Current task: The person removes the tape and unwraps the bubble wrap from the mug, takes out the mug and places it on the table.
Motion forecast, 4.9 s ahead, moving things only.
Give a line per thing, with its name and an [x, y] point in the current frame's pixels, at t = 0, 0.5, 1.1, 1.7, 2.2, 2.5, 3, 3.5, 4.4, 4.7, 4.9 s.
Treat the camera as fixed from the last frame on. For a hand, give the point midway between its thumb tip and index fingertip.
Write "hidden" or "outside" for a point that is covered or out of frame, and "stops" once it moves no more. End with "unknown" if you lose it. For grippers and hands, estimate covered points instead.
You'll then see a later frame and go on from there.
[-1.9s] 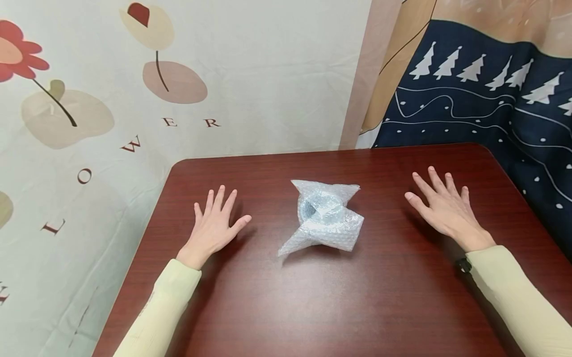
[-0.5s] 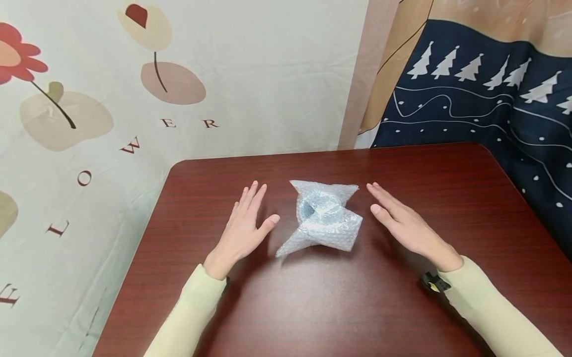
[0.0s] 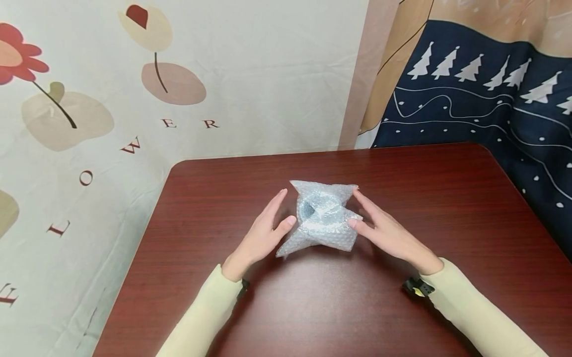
bubble wrap sheet: [323, 216] [322, 216] [317, 213] [311, 208] stops
light blue mug: [317, 211] [318, 211] [314, 209] [307, 204] stops
left hand: [283, 204] [293, 209] [292, 208] [284, 201] [296, 210] [297, 213] [297, 213] [295, 213] [294, 223] stops
right hand: [345, 205] [340, 206] [329, 199] [322, 192] [324, 192] [327, 190] [318, 211] [305, 229] stops

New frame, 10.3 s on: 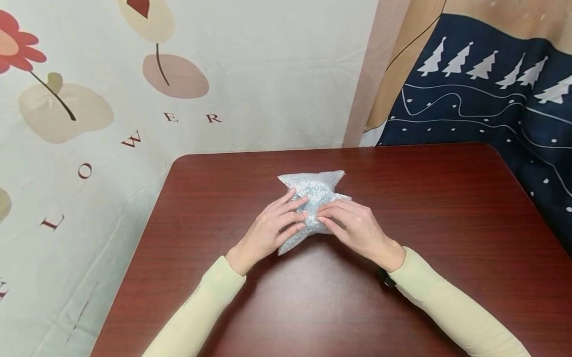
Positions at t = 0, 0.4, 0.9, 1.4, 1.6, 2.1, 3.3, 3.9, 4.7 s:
right hand: [310, 219] [310, 219] [310, 217] [310, 217] [310, 217] [312, 216] [324, 193] [326, 165] [333, 157]

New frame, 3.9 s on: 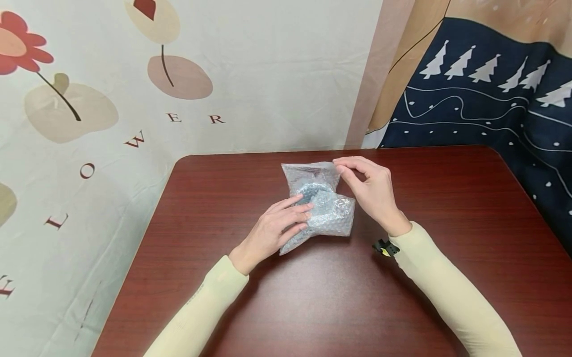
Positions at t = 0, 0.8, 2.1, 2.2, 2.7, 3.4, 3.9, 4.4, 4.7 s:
right hand: [329, 166] [335, 159] [319, 148] [320, 148] [336, 150] [328, 194] [326, 198] stops

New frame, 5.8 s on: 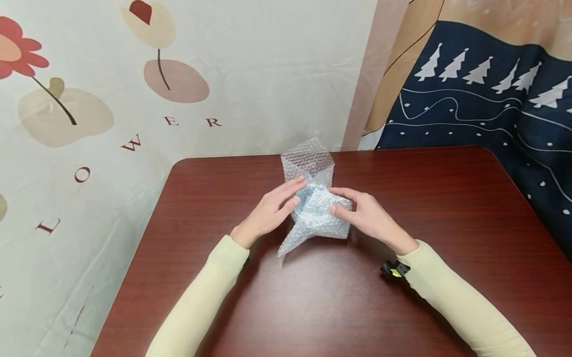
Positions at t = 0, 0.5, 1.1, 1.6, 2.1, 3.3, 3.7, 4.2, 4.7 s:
bubble wrap sheet: [316, 201] [315, 201] [315, 201] [316, 201] [315, 203] [314, 211] [315, 214] [315, 218] [317, 226]
right hand: [322, 200] [322, 200] [323, 200] [331, 203] [338, 216] [339, 256] [339, 264] [339, 278] [343, 285]

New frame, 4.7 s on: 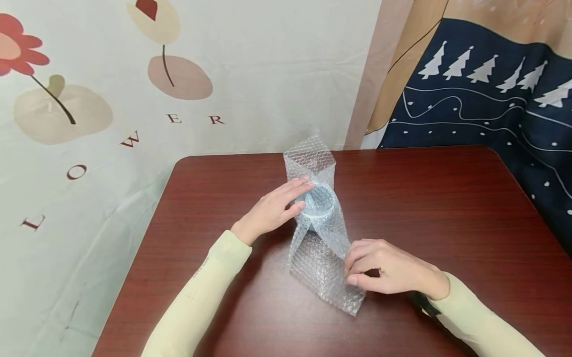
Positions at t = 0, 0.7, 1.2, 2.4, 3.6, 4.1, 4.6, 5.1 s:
bubble wrap sheet: [318, 224] [317, 225] [318, 225] [319, 226] [326, 227] [332, 227] [336, 226] [339, 225]
right hand: [344, 282] [312, 216] [312, 217] [313, 220] [338, 206] [356, 196] [380, 192] [397, 188]

